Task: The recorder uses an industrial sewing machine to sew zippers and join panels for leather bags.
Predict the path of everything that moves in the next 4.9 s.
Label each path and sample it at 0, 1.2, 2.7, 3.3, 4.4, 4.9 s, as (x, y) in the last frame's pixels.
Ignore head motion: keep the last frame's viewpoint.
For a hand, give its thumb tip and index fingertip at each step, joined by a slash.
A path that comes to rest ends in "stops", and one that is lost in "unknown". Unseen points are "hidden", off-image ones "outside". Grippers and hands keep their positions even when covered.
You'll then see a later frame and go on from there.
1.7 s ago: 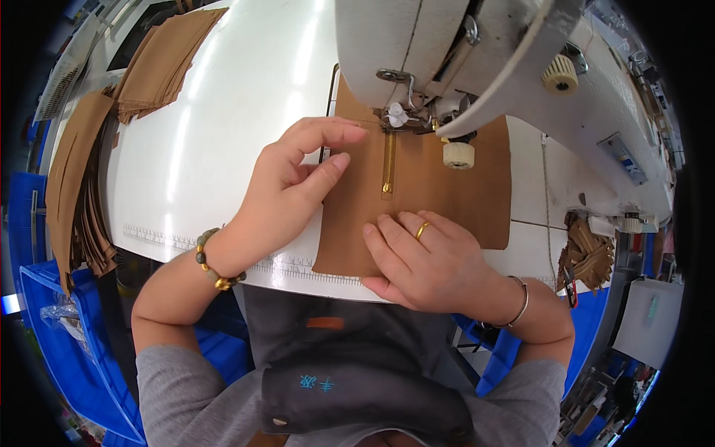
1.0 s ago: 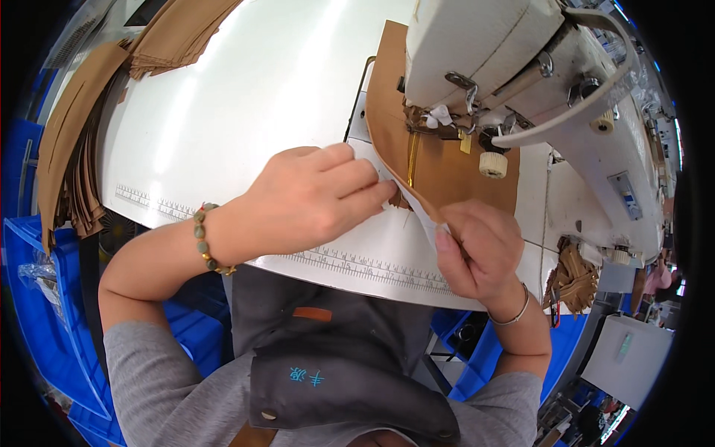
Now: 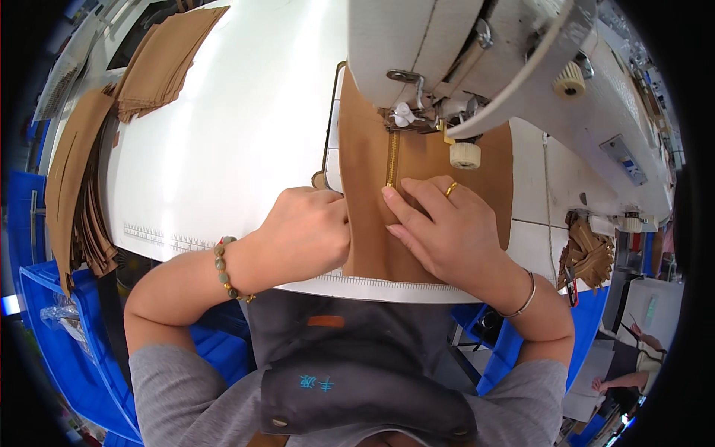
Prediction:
brown leather bag panel with zipper: (422, 173) (422, 172) (419, 146) (419, 140) (425, 153) (426, 153)
left hand: (334, 239)/(331, 232) (370, 240)/(381, 173) (374, 215)/(383, 155) unknown
right hand: (397, 229)/(393, 194) (399, 228)/(394, 187) (395, 211)/(396, 165) (395, 195)/(399, 155) (514, 197)/(520, 181) (657, 215)/(659, 212)

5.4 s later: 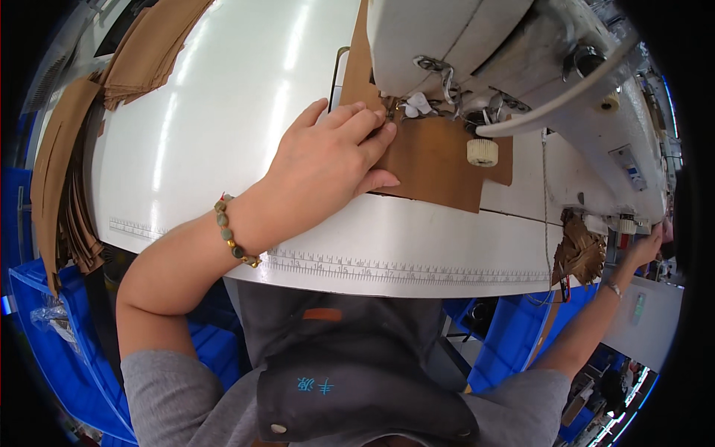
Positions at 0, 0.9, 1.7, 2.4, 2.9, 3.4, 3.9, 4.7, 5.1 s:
brown leather bag panel with zipper: (430, 145) (427, 142) (433, 176) (434, 191) (436, 185) (436, 184) (436, 183) (438, 179) (450, 165)
left hand: (386, 183)/(389, 129) (385, 179)/(389, 127) (384, 286)/(369, 255) (373, 215)/(380, 143) (379, 205)/(379, 133) (380, 203)/(380, 131) (380, 200)/(380, 129) (381, 198)/(383, 130) (370, 174)/(382, 125)
right hand: (656, 225)/(656, 219) (597, 225)/(601, 212) (400, 242)/(420, 216) (415, 213)/(412, 151) (415, 203)/(422, 153) (416, 200)/(421, 151) (477, 127)/(480, 112) (468, 154)/(494, 165) (340, 238)/(414, 125)

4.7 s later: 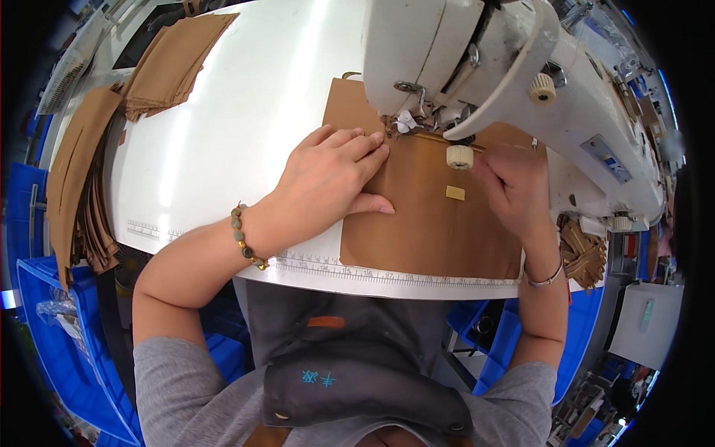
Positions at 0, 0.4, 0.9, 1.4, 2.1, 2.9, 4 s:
brown leather bag panel with zipper: (433, 190) (442, 176) (442, 173) (439, 174) (407, 262) (412, 255) (390, 264)
red-handled thread snips: (566, 289) (566, 289) (566, 289) (566, 289) (600, 289) (414, 177) (547, 245)
left hand: (382, 209)/(383, 146) (372, 187)/(382, 142) (367, 189)/(385, 147) (369, 208)/(379, 150) (344, 320)/(353, 260) (362, 311)/(360, 260) (334, 300)/(324, 248)
right hand: (459, 165)/(484, 174) (343, 238)/(401, 137) (314, 179)/(369, 109) (425, 247)/(442, 219) (590, 293)/(594, 287) (422, 186)/(428, 170) (410, 228)/(440, 221)

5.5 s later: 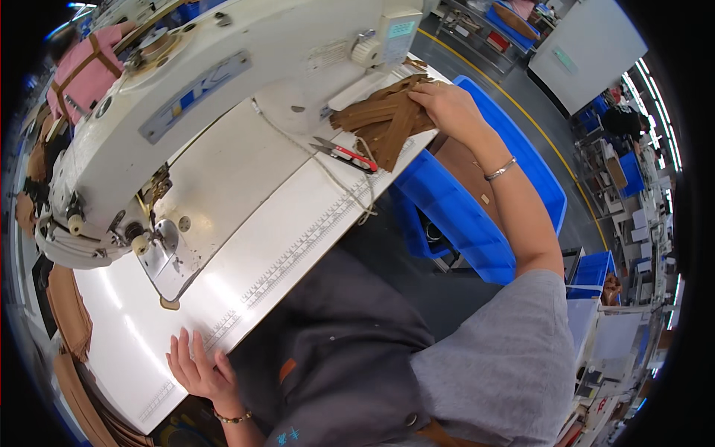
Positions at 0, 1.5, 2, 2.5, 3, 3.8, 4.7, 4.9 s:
brown zipper with gold teeth: (411, 95) (240, 298) (238, 298) (229, 289) (231, 286) (233, 286) (237, 272) (240, 275)
brown fabric pocket lining piece: hidden hidden hidden (66, 314) (65, 302) (67, 309) (191, 306) (190, 305)
left hand: (216, 350)/(192, 332) (166, 249)/(166, 250) (167, 274)/(161, 245) (135, 249)/(129, 232) (79, 315)/(80, 316) (72, 319)/(76, 307) (201, 306)/(190, 301) (185, 291)/(178, 290)
right hand: (428, 103)/(417, 95) (225, 285)/(209, 279) (228, 289)/(209, 285) (216, 289)/(193, 282) (218, 287)/(198, 279) (215, 284)/(198, 276) (215, 262)/(197, 260) (213, 263)/(197, 257)

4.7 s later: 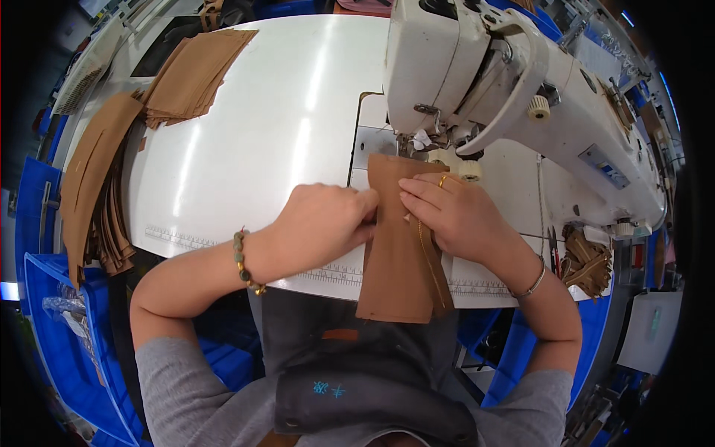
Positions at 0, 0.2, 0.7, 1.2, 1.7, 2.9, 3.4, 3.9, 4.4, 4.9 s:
brown zipper with gold teeth: (428, 246) (427, 250) (429, 244) (435, 239) (436, 229) hidden (407, 233) stops
brown fabric pocket lining piece: (400, 244) (398, 240) (398, 239) (412, 242) (417, 233) (425, 226) (429, 235) stops
left hand: (360, 230)/(357, 216) (357, 202)/(354, 195) (359, 211)/(395, 174) (385, 229)/(401, 178) (390, 209)/(398, 160) (388, 231)/(397, 184) (383, 244)/(391, 191) (386, 247)/(401, 169) (384, 250)/(391, 179) (384, 248)/(391, 180)
right hand: (417, 217)/(406, 198) (413, 215)/(407, 195) (418, 207)/(410, 185) (428, 203)/(420, 185) (430, 180)/(415, 162) (405, 328)/(390, 297) (419, 218)/(413, 196) (415, 220)/(404, 196) (410, 206)/(407, 185) (412, 221)/(407, 187)

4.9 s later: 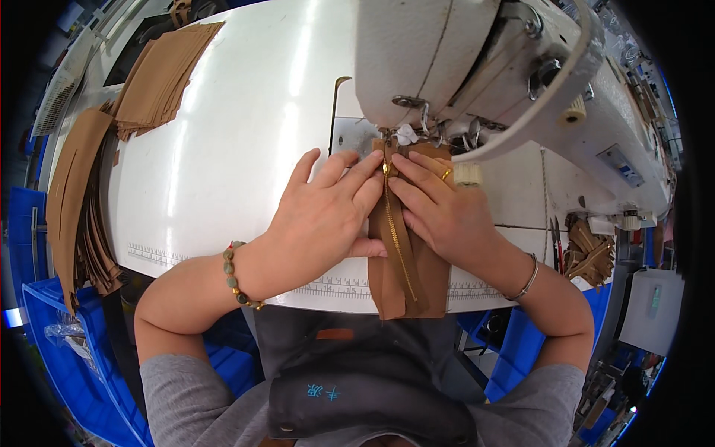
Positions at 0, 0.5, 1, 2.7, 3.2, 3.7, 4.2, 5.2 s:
brown fabric pocket lining piece: (418, 241) (416, 241) (419, 243) (427, 228) (421, 241) (422, 240) (422, 235) (436, 291)
brown leather panel with slot: (71, 181) (71, 181) (71, 181) (71, 181) (71, 181) (71, 181) (67, 185) (339, 270)
left hand: (373, 249)/(376, 175) (379, 244)/(378, 168) (381, 243)/(382, 176) (372, 288)/(392, 243) (389, 304)/(390, 248) (217, 250)/(201, 215) (73, 204)/(71, 204) (392, 338)/(432, 269)
right hand: (403, 217)/(396, 182) (403, 211)/(396, 176) (411, 218)/(403, 182) (390, 329)/(383, 309) (389, 225)/(388, 177) (389, 250)/(389, 175) (391, 246)/(393, 173) (395, 239)/(394, 189)

